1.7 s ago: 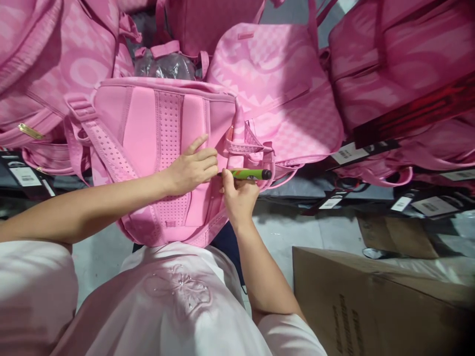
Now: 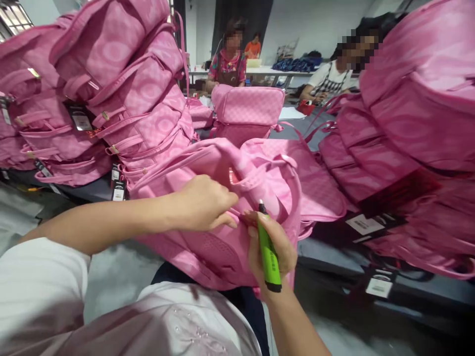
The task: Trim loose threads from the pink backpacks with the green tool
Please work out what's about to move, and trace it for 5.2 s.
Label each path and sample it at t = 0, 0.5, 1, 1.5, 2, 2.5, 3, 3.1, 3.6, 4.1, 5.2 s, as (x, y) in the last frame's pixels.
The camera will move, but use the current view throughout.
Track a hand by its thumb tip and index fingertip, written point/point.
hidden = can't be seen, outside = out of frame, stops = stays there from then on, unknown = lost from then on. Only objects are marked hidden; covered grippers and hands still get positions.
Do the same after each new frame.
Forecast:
green thread trimming tool: (269, 249) (223, 228) (232, 222) (225, 209) (226, 210) (225, 212) (224, 212) (225, 212) (225, 211) (224, 207) (231, 211)
pink patterned backpack: (215, 218) (199, 233) (205, 226) (206, 224) (203, 221) stops
left hand: (235, 222)/(221, 207) (203, 195)/(214, 174) (208, 203)/(235, 188) (214, 196)/(230, 180) (216, 193)/(230, 179) (217, 190)/(230, 179) (217, 191)/(230, 179) stops
right hand: (246, 226)/(255, 216) (213, 218)/(210, 209) (224, 213)/(230, 208) (218, 208)/(215, 205) (221, 211)/(218, 205) (218, 211)/(217, 207) (217, 210)/(216, 206) (218, 211)/(216, 206) (219, 210)/(217, 207) (224, 208)/(223, 207) (227, 208)/(226, 211)

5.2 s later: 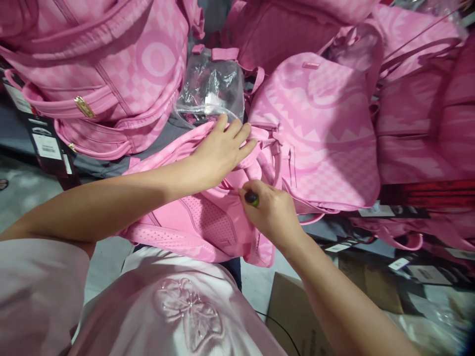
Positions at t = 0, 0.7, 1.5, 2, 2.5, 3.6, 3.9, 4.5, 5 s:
green thread trimming tool: (251, 198) (290, 250) (256, 200) (256, 185) (246, 173) (272, 164) (238, 169) (221, 176) (218, 177)
pink patterned backpack: (204, 201) (210, 203) (207, 212) (209, 212) (206, 208) (209, 205) (205, 207) stops
left hand: (228, 162)/(256, 139) (227, 161)/(254, 137) (194, 167)/(239, 120) (197, 154)/(237, 124) (193, 157)/(235, 121) (195, 149)/(228, 121) (195, 152)/(226, 118) stops
right hand: (245, 192)/(241, 194) (286, 247)/(279, 237) (228, 172)/(230, 171) (223, 168)/(222, 165) (210, 159)/(210, 153) (258, 149)/(256, 153) (235, 171)/(227, 161) (215, 177)/(205, 165) (214, 177)/(204, 165)

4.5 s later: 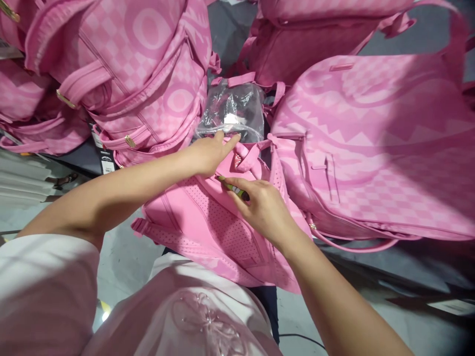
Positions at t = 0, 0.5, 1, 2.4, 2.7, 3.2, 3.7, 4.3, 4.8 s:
green thread trimming tool: (233, 188) (231, 189) (229, 188) (230, 187) (361, 91) (269, 132) (262, 144) (255, 156) (251, 152)
pink patterned backpack: (221, 218) (221, 216) (221, 215) (219, 218) (224, 220) (213, 208) (209, 205) stops
small black card: hidden hidden hidden hidden hidden hidden hidden (239, 135) (229, 138)
left hand: (211, 170)/(239, 135) (211, 169)/(238, 135) (211, 170)/(239, 135) (209, 163)/(238, 134) (203, 162)/(235, 137) (192, 180)/(225, 152) (198, 174)/(225, 151) (189, 177)/(220, 146) (193, 178)/(220, 145)
right hand: (227, 189)/(218, 178) (226, 190)/(217, 178) (226, 191)/(217, 178) (229, 189)/(220, 178) (315, 88)/(297, 76) (243, 138)/(229, 137) unknown

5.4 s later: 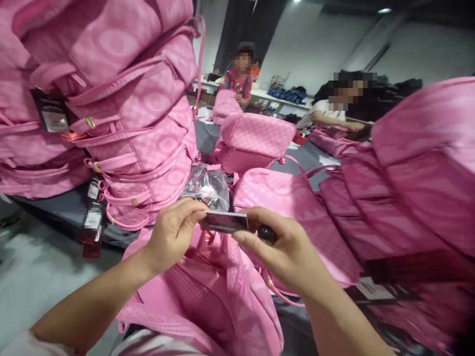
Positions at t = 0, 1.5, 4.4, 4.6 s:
small black card: (224, 222) (224, 284) hidden (188, 276)
left hand: (207, 214)/(211, 219) (213, 283)/(221, 271) (170, 230)/(182, 227) (191, 270)/(182, 267)
right hand: (229, 230)/(231, 229) (235, 291)/(235, 311) unknown

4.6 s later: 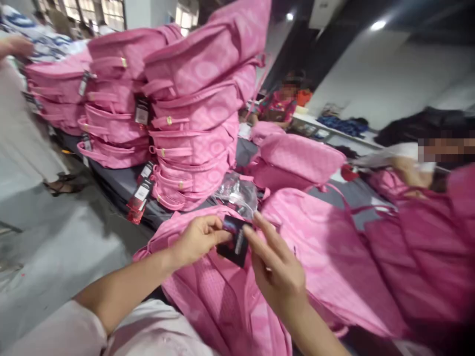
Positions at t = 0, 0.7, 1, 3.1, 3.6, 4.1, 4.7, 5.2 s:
green thread trimming tool: hidden hidden (265, 273) hidden hidden hidden outside outside
pink patterned backpack: (212, 292) (218, 275) (214, 265) hidden hidden (365, 128) (354, 132) (354, 132)
pink patterned backpack: (330, 262) (330, 262) (330, 262) (330, 262) (330, 262) (330, 262) (354, 262) (313, 270)
left hand: (242, 232)/(225, 236) (213, 239)/(210, 208) (209, 243)/(209, 212) (310, 347)/(324, 328) unknown
right hand: (258, 244)/(247, 230) (246, 249)/(237, 247) (225, 247)/(221, 252) unknown

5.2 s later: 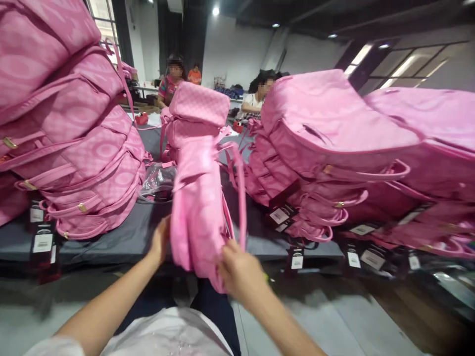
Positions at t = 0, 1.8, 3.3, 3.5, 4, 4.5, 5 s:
green thread trimming tool: (266, 279) hidden (220, 231) (224, 239) (226, 239) stops
pink patterned backpack: (202, 213) (165, 251) (166, 234) (167, 231) (166, 226) (165, 225) (162, 222)
right hand: (225, 259)/(223, 265) (216, 256)/(217, 255) (218, 222)/(227, 214) (213, 229)/(216, 223) (214, 229)/(214, 235) stops

